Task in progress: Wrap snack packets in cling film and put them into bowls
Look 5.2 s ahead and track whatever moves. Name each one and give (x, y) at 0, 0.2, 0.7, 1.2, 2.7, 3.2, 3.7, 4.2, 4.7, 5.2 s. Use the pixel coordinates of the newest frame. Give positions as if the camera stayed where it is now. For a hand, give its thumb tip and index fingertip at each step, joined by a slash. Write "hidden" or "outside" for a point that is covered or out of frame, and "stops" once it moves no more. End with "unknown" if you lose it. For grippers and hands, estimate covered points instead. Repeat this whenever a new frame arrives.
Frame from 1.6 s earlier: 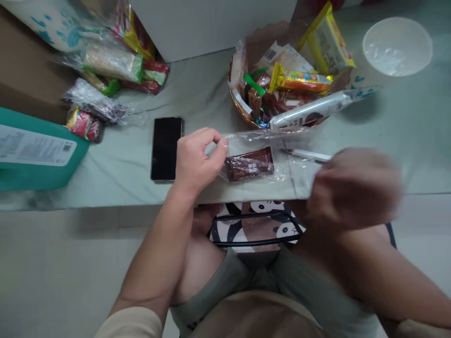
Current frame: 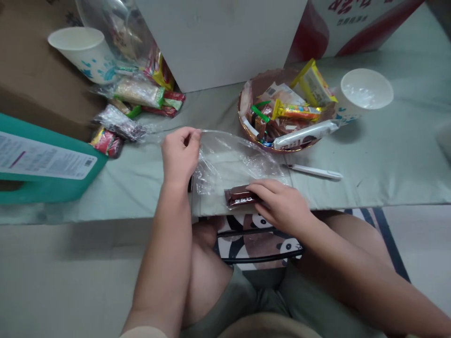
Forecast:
dark brown snack packets: (241, 196) (265, 188) (338, 67) (301, 85) stops
clear cling film sheet: (233, 164) (226, 169) (241, 175) (233, 187) (244, 174) (246, 168) (274, 170) (283, 171) (276, 168) (267, 168)
left hand: (199, 130)/(201, 140) (191, 128)/(194, 140) (206, 133)/(208, 142) (230, 153)/(228, 163) (195, 126)/(198, 141) (170, 110)/(184, 125) (231, 147)/(229, 146) (234, 157)/(224, 140) (222, 144)/(218, 145) (221, 152)/(216, 151)
right hand: (259, 199)/(247, 191) (273, 195)/(265, 182) (333, 92)/(334, 80) (269, 189)/(264, 160) (343, 152)/(319, 166) (302, 165)/(312, 164) (334, 149)/(342, 155) (326, 158)/(344, 160) (319, 157)/(336, 154) (326, 155)/(341, 160)

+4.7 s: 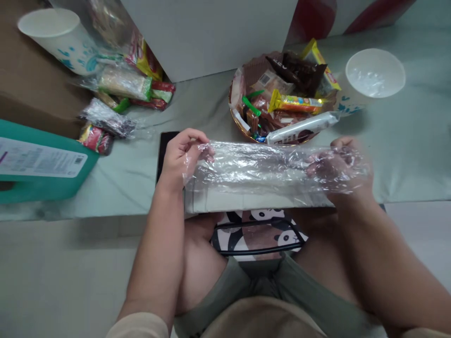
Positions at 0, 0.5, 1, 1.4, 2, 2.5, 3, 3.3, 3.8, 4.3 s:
clear cling film sheet: (268, 167) (258, 166) (259, 159) (257, 160) (226, 175) (279, 126) (250, 183) (251, 196) (254, 177) (261, 172)
left hand: (209, 142)/(206, 143) (209, 150)/(204, 149) (194, 140)/(206, 143) (210, 157)/(210, 147) (188, 224)/(158, 187) (258, 183)/(261, 164) (232, 176)/(236, 169) (225, 160)/(234, 174) (234, 165)/(227, 142) (243, 170)/(239, 162)
right hand: (315, 154)/(333, 151) (321, 153)/(338, 158) (332, 151)/(325, 140) (311, 161)/(331, 134) (250, 184)/(251, 181) (277, 155)/(276, 157) (277, 176)/(271, 164) (293, 170)/(276, 178) (264, 179)/(276, 165) (276, 168)/(284, 166)

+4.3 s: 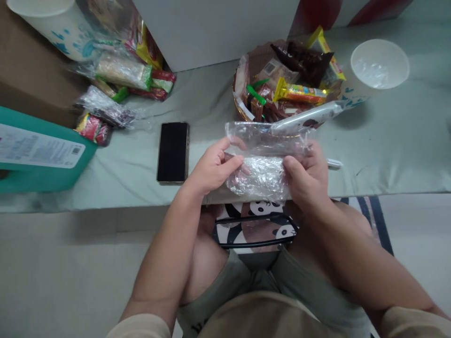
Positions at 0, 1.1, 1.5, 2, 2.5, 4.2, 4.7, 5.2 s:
clear cling film sheet: (264, 161) (252, 165) (267, 175) (269, 158) (310, 106) hidden hidden hidden
left hand: (247, 159)/(243, 152) (226, 158)/(240, 144) (266, 177)/(276, 164) (274, 164)/(267, 149) (315, 114)/(307, 124) unknown
right hand: (279, 158)/(287, 156) (255, 185)/(257, 193) (258, 183)/(262, 190) (271, 166)/(278, 161) (364, 114)/(352, 125) (378, 113)/(373, 126) (306, 145)/(303, 159) unknown

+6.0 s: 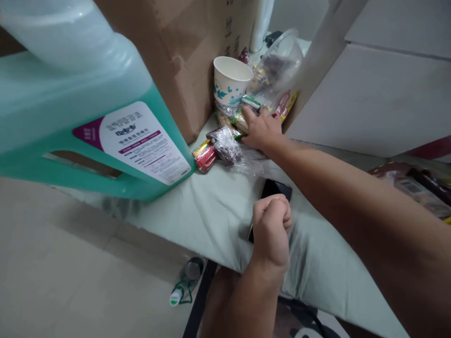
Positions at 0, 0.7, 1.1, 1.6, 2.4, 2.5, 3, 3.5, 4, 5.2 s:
green-edged cracker packets: (248, 115) (273, 135) (321, 207) (355, 231) (361, 250) (356, 251) (359, 252) (369, 244) (363, 225) (369, 227)
clear cling film sheet: (247, 111) (265, 125) (322, 209) (365, 241) (365, 254) (360, 255) (361, 256) (373, 249) (365, 229) (397, 260)
white utility knife: outside outside outside outside outside (432, 286) (427, 318) (410, 271) (376, 271) (449, 304)
left hand: (288, 207)/(272, 222) (290, 207)/(276, 222) (337, 212)/(334, 191) (374, 234)/(362, 223) (377, 236)/(352, 221) (369, 237)/(342, 212) (359, 235)/(348, 220) (369, 262)/(356, 223) (365, 247)/(342, 207) (364, 223)/(337, 191)
right hand: (243, 141)/(245, 113) (268, 157)/(271, 123) (321, 222)/(313, 191) (371, 271)/(386, 232) (437, 306)/(445, 292) (436, 301)/(440, 283) outside/(388, 313) (412, 283)/(374, 269) (383, 291)/(351, 271) (422, 317)/(411, 319)

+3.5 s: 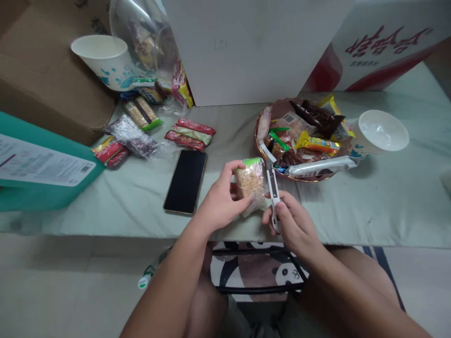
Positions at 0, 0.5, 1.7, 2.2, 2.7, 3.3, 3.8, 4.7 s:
green-edged cracker packets: (250, 184) (234, 169) (235, 169) (237, 183) (248, 187) (269, 192) (266, 207) (262, 208)
clear cling film sheet: (252, 187) (236, 172) (243, 188) (236, 200) (248, 190) (267, 206) (261, 231) (235, 204)
white utility knife: (273, 194) (258, 204) (294, 204) stops
left hand: (253, 198)/(244, 170) (242, 188)/(221, 160) (223, 167)/(210, 147) (232, 164)/(242, 166) (253, 170)/(233, 158) (283, 227)/(252, 200) (245, 218)/(218, 234) (221, 168)/(217, 184)
right hand: (275, 203)/(262, 203) (264, 217)/(253, 211) (268, 225)/(258, 229) (262, 215)/(262, 205) (249, 225)/(256, 197) (259, 226)/(269, 170) (270, 224)/(248, 197) (259, 219)/(253, 193)

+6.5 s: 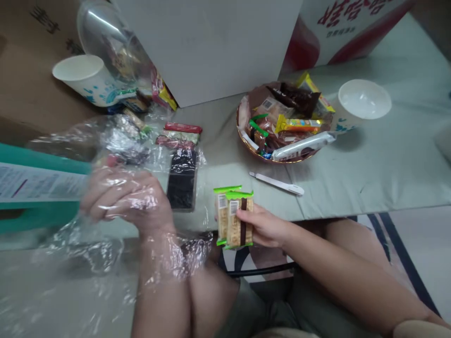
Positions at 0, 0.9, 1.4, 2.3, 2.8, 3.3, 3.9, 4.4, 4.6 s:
green-edged cracker packets: (235, 218) (299, 129) (295, 127) (301, 122) stops
clear cling film sheet: (120, 202) (163, 197) (160, 198) (246, 181) (269, 201) (267, 196) (261, 193) (263, 195) (264, 194)
left hand: (107, 180)/(166, 186) (159, 169)/(162, 179) (151, 172)/(159, 180) unknown
right hand: (236, 213)/(222, 211) (300, 144)/(283, 123) (301, 144)/(289, 121) (215, 203)/(217, 173) (332, 176)/(345, 183) (320, 182)/(313, 174) (305, 181)/(297, 184) (332, 172)/(313, 175) (347, 165)/(324, 170)

